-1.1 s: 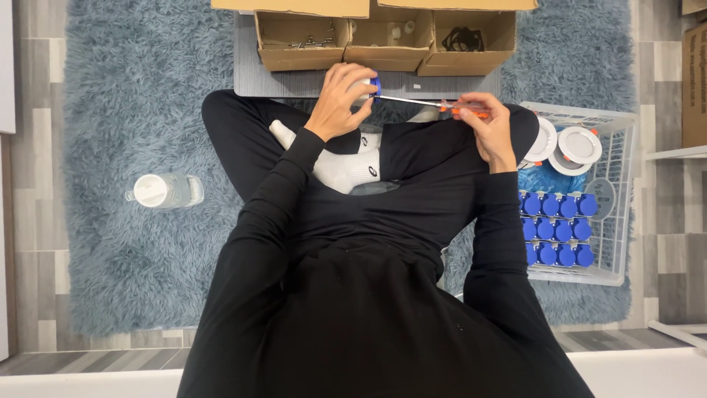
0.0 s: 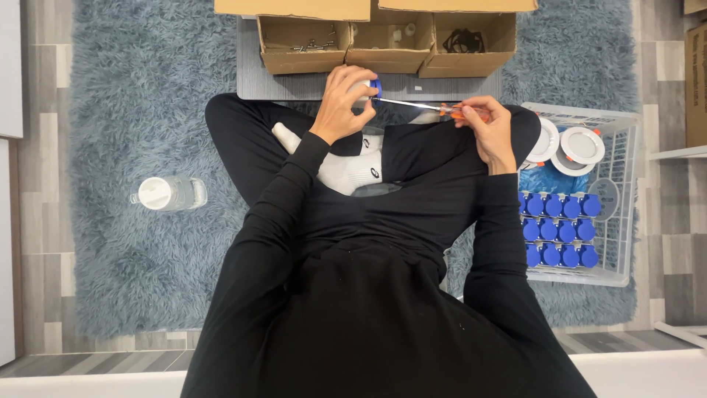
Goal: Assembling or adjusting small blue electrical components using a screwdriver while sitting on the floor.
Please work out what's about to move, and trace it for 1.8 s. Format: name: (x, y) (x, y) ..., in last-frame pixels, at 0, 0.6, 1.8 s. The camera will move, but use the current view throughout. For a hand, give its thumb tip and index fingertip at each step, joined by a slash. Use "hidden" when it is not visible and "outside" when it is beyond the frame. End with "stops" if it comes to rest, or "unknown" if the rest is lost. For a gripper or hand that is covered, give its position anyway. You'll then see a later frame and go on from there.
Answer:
left hand: (369, 101)/(373, 95) (369, 102)/(372, 95) (379, 89)/(384, 87)
right hand: (464, 109)/(465, 102) (463, 111)/(464, 101) (479, 112)/(472, 111)

